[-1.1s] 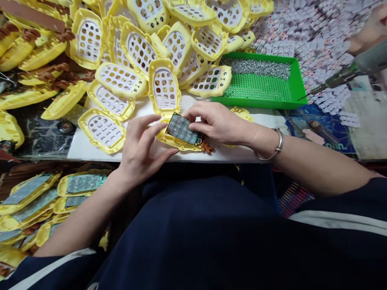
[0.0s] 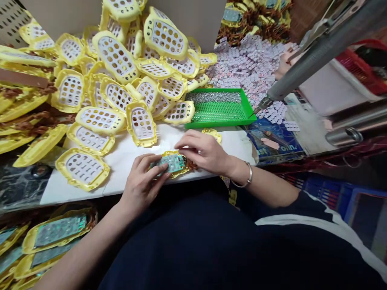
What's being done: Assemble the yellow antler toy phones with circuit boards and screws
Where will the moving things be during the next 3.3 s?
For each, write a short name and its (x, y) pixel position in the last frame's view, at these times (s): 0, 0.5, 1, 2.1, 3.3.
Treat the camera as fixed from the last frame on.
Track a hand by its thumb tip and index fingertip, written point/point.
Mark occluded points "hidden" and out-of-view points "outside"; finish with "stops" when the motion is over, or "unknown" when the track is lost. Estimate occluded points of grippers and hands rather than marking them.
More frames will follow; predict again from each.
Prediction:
green circuit board: (173, 164) (168, 173) (187, 170) (206, 151) (208, 151)
yellow phone shell with antlers: (174, 165) (169, 174) (188, 172) (207, 152) (209, 152)
yellow phone front cover: (210, 137) (198, 143) (166, 139) (170, 137) (170, 137)
gray electric screwdriver: (320, 52) (320, 52) (320, 52) (314, 38) (282, 92)
left hand: (167, 170)/(169, 166) (160, 181)/(165, 176) (181, 174)/(186, 169) (201, 157)/(204, 152) (202, 160)/(205, 157)
right hand: (179, 148)/(175, 149) (203, 153)/(201, 153) (171, 146)/(168, 147) (272, 64)/(267, 63) (246, 84)/(240, 77)

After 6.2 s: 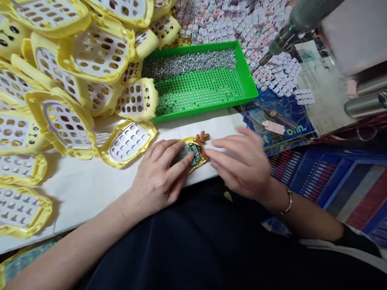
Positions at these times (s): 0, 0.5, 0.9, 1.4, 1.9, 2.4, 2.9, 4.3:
green circuit board: (186, 155) (188, 155) (187, 154) (187, 153) (187, 153) (187, 153) (192, 153) (200, 148)
yellow phone shell with antlers: (188, 156) (189, 156) (188, 156) (189, 155) (188, 155) (189, 156) (193, 155) (201, 149)
gray electric screwdriver: (308, 16) (303, 31) (298, 42) (293, 55) (293, 56) (306, 52) hidden outside
left hand: (184, 169)/(193, 155) (184, 169)/(193, 154) (184, 168)/(193, 152) (183, 168)/(193, 153) (185, 168)/(193, 152) (186, 167)/(194, 153) (189, 166)/(201, 152) (196, 161)/(206, 144)

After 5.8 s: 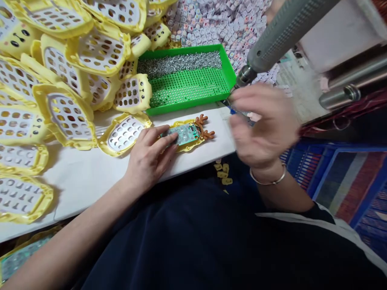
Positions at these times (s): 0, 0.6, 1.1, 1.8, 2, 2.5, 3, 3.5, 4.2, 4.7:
green circuit board: (183, 134) (183, 132) (182, 133) (181, 131) (181, 132) (182, 128) (181, 128) (179, 134) (180, 155) (177, 182)
yellow phone shell with antlers: (184, 136) (184, 135) (184, 138) (182, 139) (182, 140) (180, 137) (180, 136) (181, 139) (175, 152) (171, 173)
left hand: (174, 146)/(179, 137) (177, 144)/(179, 136) (181, 140)/(179, 133) (178, 136)/(176, 131) (179, 138)/(178, 133) (176, 130)/(179, 130) (175, 128)/(179, 131) (175, 143)/(177, 133) (184, 160)/(181, 147) (176, 175)/(176, 172)
right hand: (215, 124)/(213, 118) (201, 131)/(201, 134) (201, 138)/(199, 137) (198, 141)/(191, 137) (196, 143)/(192, 138) (195, 137)/(192, 132) (196, 135)/(193, 131) (196, 143)/(195, 137) (188, 145)/(182, 139) (183, 168)/(178, 163)

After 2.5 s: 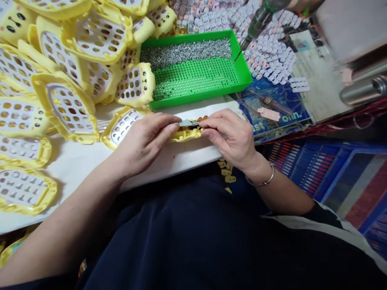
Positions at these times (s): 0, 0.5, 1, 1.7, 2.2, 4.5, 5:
green circuit board: (187, 123) (187, 124) (185, 132) (184, 151) (187, 172) (179, 139) (189, 133)
yellow phone shell with antlers: (185, 133) (186, 132) (186, 137) (180, 148) (181, 164) (179, 143) (190, 134)
gray electric screwdriver: (267, 10) (267, 10) (267, 10) (267, 10) (267, 10) (267, 10) outside
left hand: (181, 125)/(183, 125) (180, 123)/(184, 126) (179, 139)/(181, 128) (189, 158)/(185, 143) (180, 173)/(180, 169) (174, 144)/(175, 127) (171, 154)/(170, 143)
right hand: (201, 133)/(198, 127) (203, 131)/(199, 127) (202, 139)/(201, 133) (193, 141)/(187, 135) (188, 165)/(182, 160) unknown

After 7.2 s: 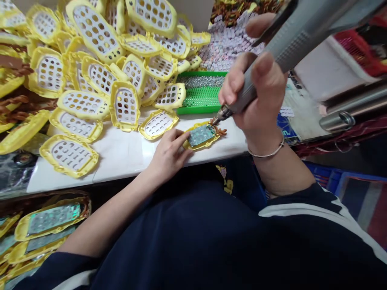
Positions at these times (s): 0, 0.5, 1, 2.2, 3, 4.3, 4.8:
green circuit board: (201, 135) (189, 144) (192, 142) (175, 144) stops
yellow phone shell with antlers: (201, 137) (190, 146) (192, 145) (176, 146) stops
gray electric screwdriver: (290, 44) (326, 4) stops
yellow phone front cover: (125, 106) (125, 106) (125, 106) (125, 106) (125, 106) (145, 116) (155, 118)
white button keypad: (287, 112) (287, 112) (287, 112) (285, 109) (218, 84) (165, 84) (148, 104)

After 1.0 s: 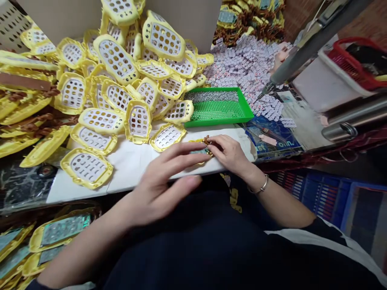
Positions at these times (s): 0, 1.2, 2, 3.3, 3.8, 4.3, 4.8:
green circuit board: (197, 151) (184, 157) stops
yellow phone shell with antlers: (197, 154) (185, 158) stops
yellow phone front cover: (138, 122) (138, 122) (138, 122) (158, 132) (166, 132) (165, 129) (167, 126)
white button keypad: (288, 122) (287, 121) (225, 105) (178, 106) (163, 123) (164, 126) (166, 122)
right hand: (208, 145)/(205, 143) (280, 125)/(282, 123) (234, 91)/(227, 98) (181, 101)/(185, 103) (172, 131)/(169, 128) (168, 129)/(161, 125) (216, 72)/(209, 78)

